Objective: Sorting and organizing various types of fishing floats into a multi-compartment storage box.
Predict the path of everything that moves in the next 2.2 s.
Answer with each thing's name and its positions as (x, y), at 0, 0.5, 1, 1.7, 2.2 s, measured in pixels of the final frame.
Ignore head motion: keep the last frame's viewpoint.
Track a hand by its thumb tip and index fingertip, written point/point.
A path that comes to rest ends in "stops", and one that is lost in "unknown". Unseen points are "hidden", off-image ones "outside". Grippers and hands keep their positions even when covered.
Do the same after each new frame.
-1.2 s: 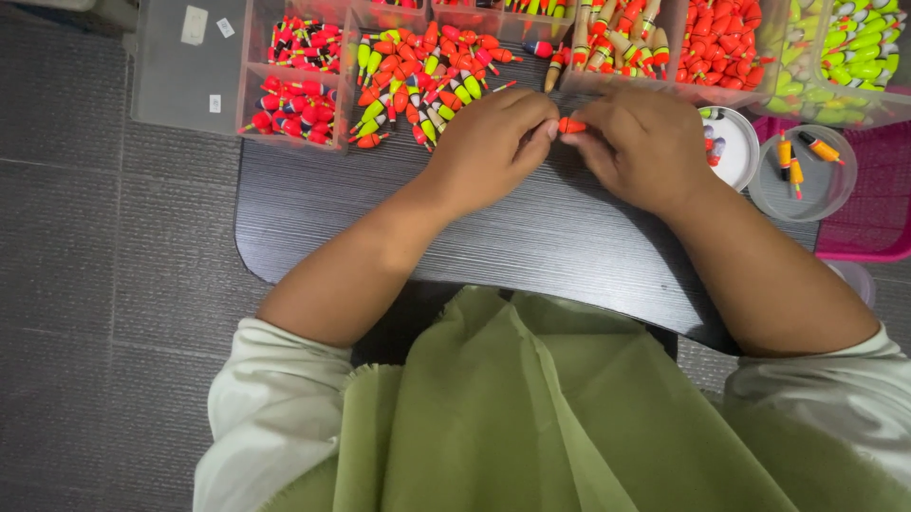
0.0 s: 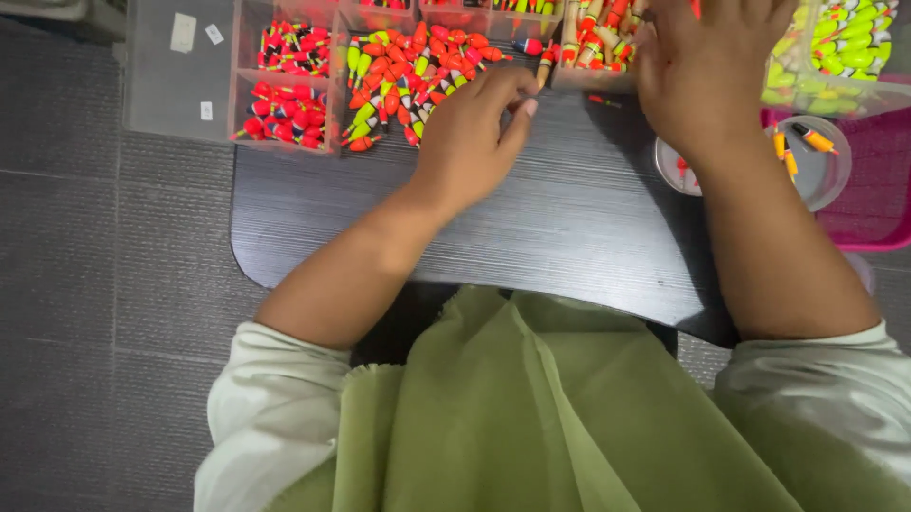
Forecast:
left hand: (528, 105)/(533, 92) (439, 57)/(439, 33) (442, 70)/(460, 45) (434, 59)/(441, 41) (530, 102)/(515, 138)

